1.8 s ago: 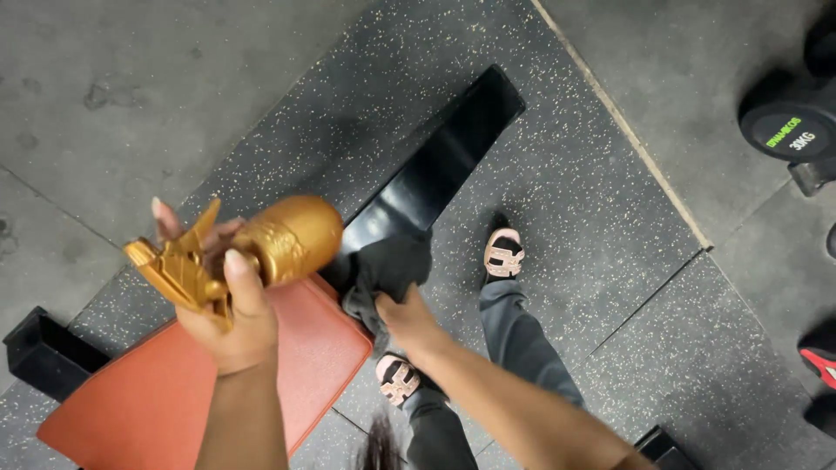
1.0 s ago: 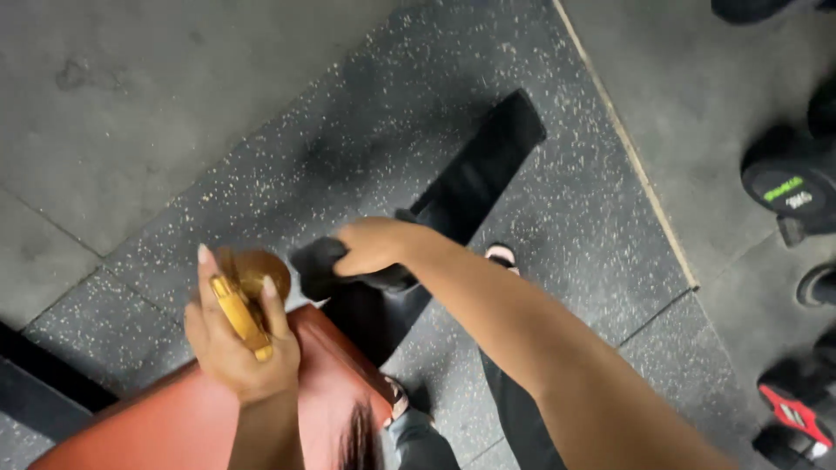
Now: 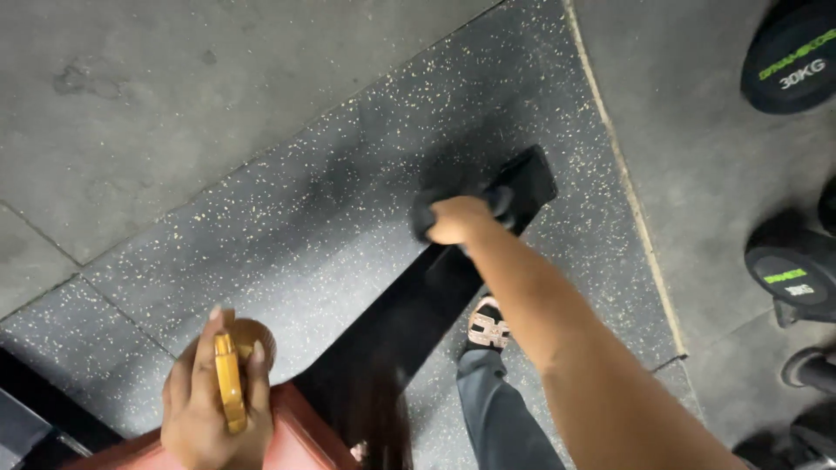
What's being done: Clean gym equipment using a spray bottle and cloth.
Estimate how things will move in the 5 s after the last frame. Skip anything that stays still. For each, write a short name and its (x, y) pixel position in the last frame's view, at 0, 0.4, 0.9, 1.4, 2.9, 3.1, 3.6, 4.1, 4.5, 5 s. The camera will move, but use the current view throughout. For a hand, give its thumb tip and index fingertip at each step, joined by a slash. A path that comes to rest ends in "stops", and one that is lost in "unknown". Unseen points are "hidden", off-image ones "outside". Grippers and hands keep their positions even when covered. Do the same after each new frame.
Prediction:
gold spray bottle: (239, 362) (241, 371) (254, 376) (260, 375) outside hidden hidden hidden hidden hidden
dark grey cloth: (451, 211) (347, 305) (331, 349) (377, 349) outside outside hidden hidden hidden hidden
left hand: (259, 350)/(214, 313) (266, 342)/(221, 307) (272, 353)/(228, 315) (277, 359)/(229, 314) unknown
right hand: (436, 230)/(439, 220) (346, 330)/(348, 309) (327, 406)/(335, 357) (359, 426)/(363, 395) outside/(713, 423) outside unknown

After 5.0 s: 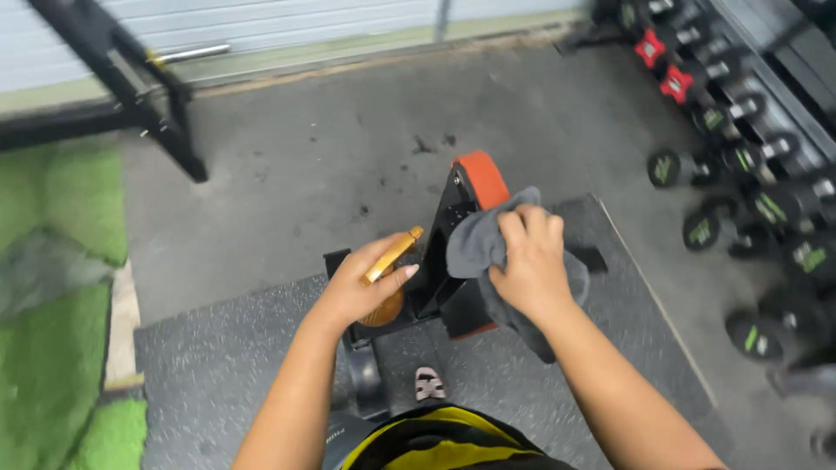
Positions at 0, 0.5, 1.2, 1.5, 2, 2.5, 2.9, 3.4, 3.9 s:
gold spray bottle: (385, 281) (322, 257) (282, 277) (282, 286) (266, 256) (261, 196) (262, 193) (295, 200) (313, 186)
dark grey cloth: (499, 258) (485, 251) (394, 277) (385, 281) (370, 255) (349, 217) (346, 224) (372, 243) (362, 240)
left hand: (413, 275)/(407, 238) (346, 258)/(360, 225) (305, 281)/(331, 262) (311, 291)/(325, 274) (293, 270)/(306, 243) (283, 209)/(296, 194) (284, 210)/(299, 193) (317, 224)/(330, 193) (329, 214)/(354, 177)
right hand: (497, 269)/(500, 221) (460, 269)/(480, 234) (428, 290)/(420, 263) (420, 293)/(408, 267) (399, 267)/(389, 241) (371, 235)/(369, 208) (369, 241)/(368, 212) (396, 256)/(391, 228) (377, 238)/(392, 235)

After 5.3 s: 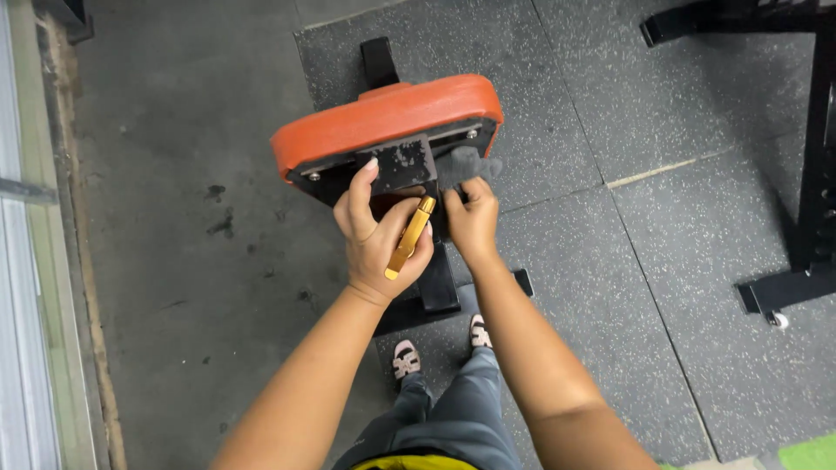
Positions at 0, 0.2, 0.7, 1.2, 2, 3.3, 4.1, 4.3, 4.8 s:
gold spray bottle: (408, 238) (404, 237) (408, 238) (419, 238) (428, 234) (424, 279) (417, 243) (418, 239) (411, 250)
dark grey cloth: (464, 170) (461, 182) (457, 171) (458, 195) (459, 121) (464, 226) (439, 214) (435, 224) (475, 150)
left hand: (425, 227)/(420, 204) (421, 228)/(416, 207) (423, 230)/(417, 207) (431, 225)/(429, 204) (438, 227)/(434, 207) (430, 269)/(418, 249) (426, 236)/(415, 222) (427, 235)/(419, 215) (418, 240)/(411, 222)
right hand: (449, 189)/(456, 190) (446, 199)/(450, 197) (450, 186)/(462, 188) (453, 205)/(457, 200) (466, 164)/(478, 147) (476, 200)/(483, 186) (441, 211)/(440, 196) (447, 206)/(451, 202) (472, 166)/(473, 140)

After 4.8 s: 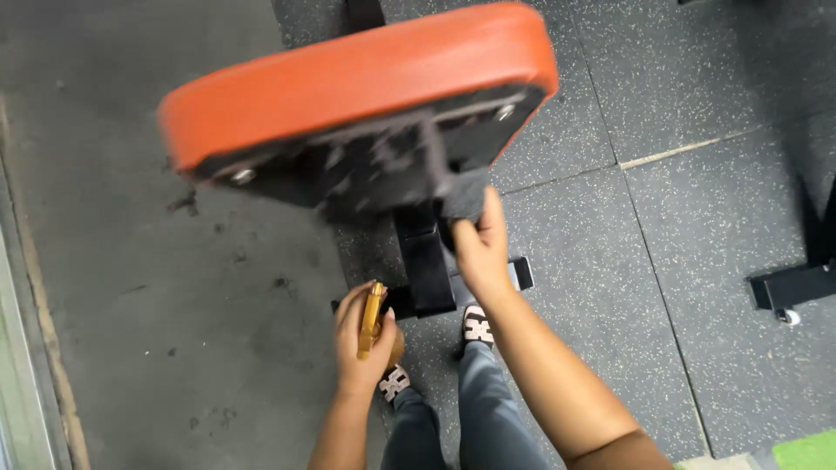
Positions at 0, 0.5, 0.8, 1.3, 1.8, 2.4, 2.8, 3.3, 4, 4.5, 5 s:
gold spray bottle: (378, 329) (345, 385) (321, 407) (333, 386) (353, 358) (353, 362) (352, 389) (366, 393) (393, 396) (403, 396) (404, 406)
dark grey cloth: (461, 202) (374, 280) (335, 212) (392, 242) (387, 220) (385, 213) (397, 247) (402, 261) (470, 293) (483, 327) (461, 307)
left hand: (387, 315)/(378, 291) (360, 367)/(342, 339) (333, 386)/(316, 363) (345, 366)/(329, 344) (365, 340)/(349, 317) (364, 344)/(350, 321) (366, 371)/(347, 350) (379, 387)/(363, 367) (403, 390)/(386, 371) (412, 389)/(391, 374) (410, 396)/(388, 383)
right hand: (457, 223)/(458, 190) (396, 308)/(405, 299) (355, 230)/(356, 232) (410, 260)/(403, 245) (403, 228)/(396, 219) (403, 229)/(398, 221) (410, 248)/(400, 241) (422, 271)/(409, 258) (473, 323)/(460, 303) (505, 351)/(479, 342) (475, 328)/(452, 319)

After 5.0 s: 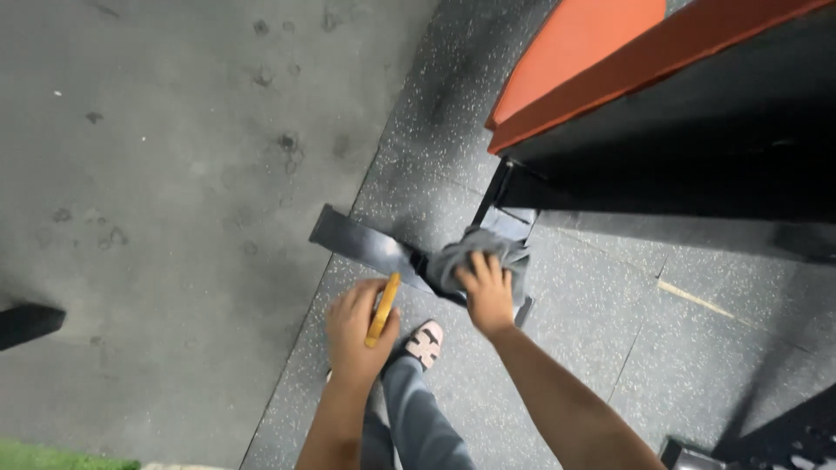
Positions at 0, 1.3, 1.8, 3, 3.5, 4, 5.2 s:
gold spray bottle: (383, 311) (354, 289) (338, 284) (396, 279) (499, 278) (538, 291) (590, 307)
dark grey cloth: (477, 261) (444, 244) (415, 203) (432, 239) (564, 269) (570, 254) (604, 299)
left hand: (395, 305)/(383, 276) (366, 291)/(349, 268) (349, 281)/(333, 260) (408, 281)/(398, 256) (505, 281)/(508, 258) (544, 297)/(550, 276) (600, 322)/(607, 279)
right hand: (475, 290)/(460, 266) (436, 284)/(424, 261) (413, 225)/(410, 207) (439, 266)/(429, 250) (552, 289)/(560, 268) (546, 283)/(550, 261) (623, 322)/(616, 306)

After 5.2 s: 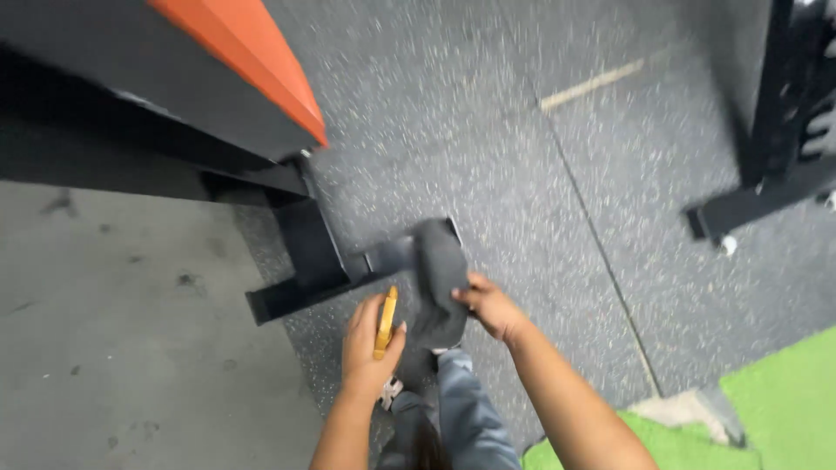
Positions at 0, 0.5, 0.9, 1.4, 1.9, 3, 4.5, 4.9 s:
gold spray bottle: (385, 324) outside outside outside hidden hidden hidden hidden
dark grey cloth: (438, 281) (369, 426) outside outside outside hidden hidden hidden
left hand: (402, 326)/(383, 294) outside outside unknown
right hand: (459, 288)/(454, 275) (411, 425)/(407, 390) outside outside outside outside unknown

